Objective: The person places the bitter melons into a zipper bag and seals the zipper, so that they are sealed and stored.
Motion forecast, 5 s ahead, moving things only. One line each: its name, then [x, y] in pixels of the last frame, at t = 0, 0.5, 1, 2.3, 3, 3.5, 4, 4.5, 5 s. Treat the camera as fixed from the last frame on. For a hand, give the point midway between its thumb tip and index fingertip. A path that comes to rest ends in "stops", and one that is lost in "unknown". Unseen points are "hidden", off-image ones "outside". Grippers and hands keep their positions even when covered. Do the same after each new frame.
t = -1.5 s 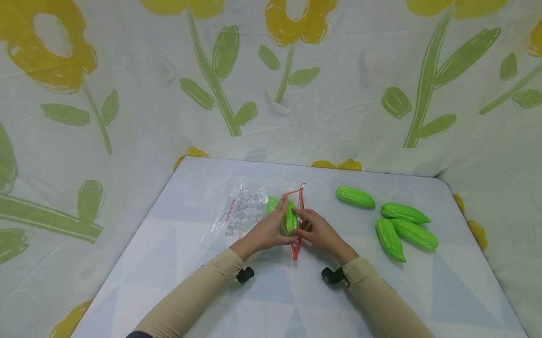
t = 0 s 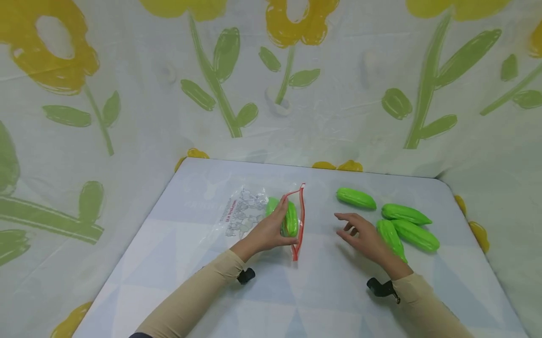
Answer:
green bitter melon: [390, 238] [390, 238] [390, 241] [359, 234] [338, 230] [337, 230] [336, 228] [334, 227] [332, 225]
right hand: [335, 225] [360, 227] [380, 231] [356, 233] [336, 228] [336, 229] [335, 228] stops

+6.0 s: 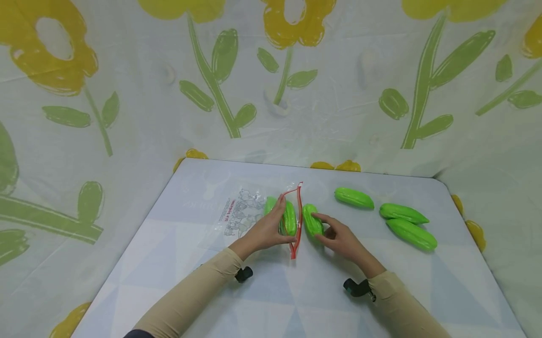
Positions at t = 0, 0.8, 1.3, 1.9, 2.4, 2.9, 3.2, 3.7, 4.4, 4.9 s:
green bitter melon: [313, 223] [303, 221] [295, 220] [290, 221] stops
right hand: [311, 226] [303, 223] [297, 220] [291, 220] [290, 220] [292, 220] [298, 221] [310, 223] [345, 224] [375, 224]

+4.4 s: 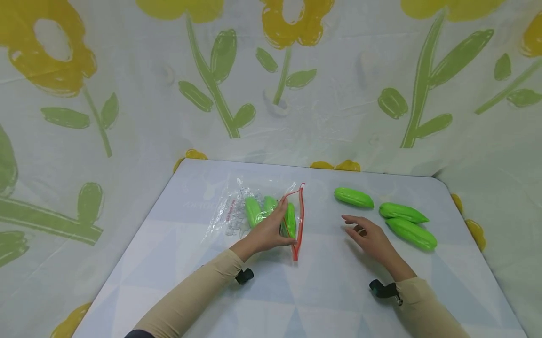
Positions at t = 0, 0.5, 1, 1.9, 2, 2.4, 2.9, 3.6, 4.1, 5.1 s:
green bitter melon: [412, 234] [412, 234] [412, 234] [411, 233] [410, 232] [392, 235] [355, 230] [342, 227] [342, 226] [314, 225]
right hand: [344, 224] [375, 223] [398, 224] [411, 233] [410, 233] [392, 234] [354, 228] [340, 227] [340, 228] [313, 228]

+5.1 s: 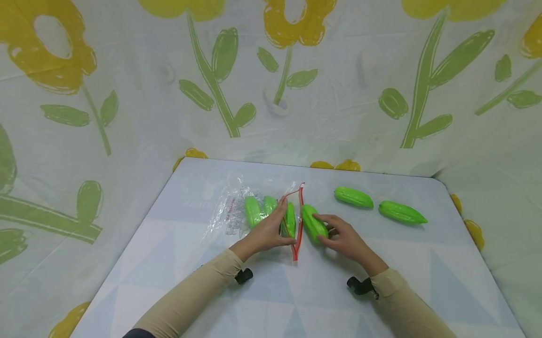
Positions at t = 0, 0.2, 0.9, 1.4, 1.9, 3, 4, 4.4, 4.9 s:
green bitter melon: [314, 224] [310, 223] [299, 220] [294, 221] stops
right hand: [313, 227] [309, 227] [300, 224] [293, 224] [292, 227] [313, 227] [379, 219] [395, 214] [401, 216]

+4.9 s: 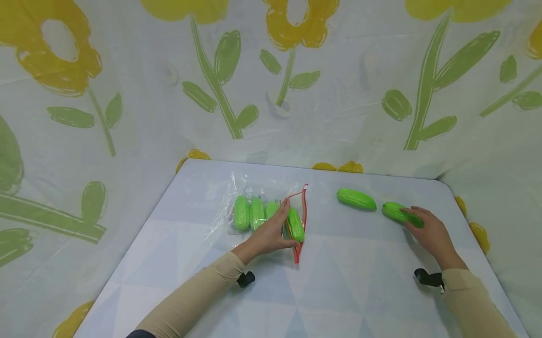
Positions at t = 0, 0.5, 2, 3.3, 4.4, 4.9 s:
green bitter melon: [403, 214] [399, 221] [339, 227] [306, 227] [292, 225] [292, 225]
right hand: [405, 218] [400, 226] [338, 231] [306, 234] [293, 230] [293, 231]

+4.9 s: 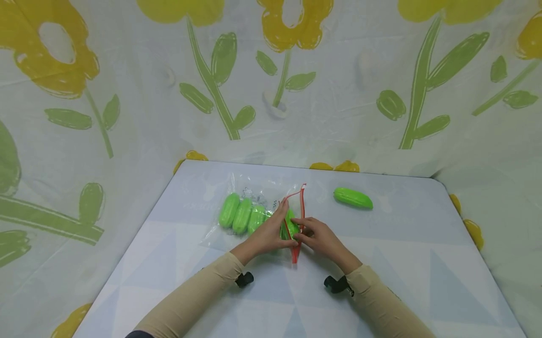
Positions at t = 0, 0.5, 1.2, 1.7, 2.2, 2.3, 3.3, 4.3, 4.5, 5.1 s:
green bitter melon: [353, 198] [353, 198] [353, 198] [353, 198] [352, 197] [352, 198] [332, 226] [321, 224] [315, 227] [311, 225]
right hand: [291, 230] [305, 227] [351, 208] [359, 202] [358, 206] [358, 208] [339, 236] [330, 232] [325, 235] [322, 231]

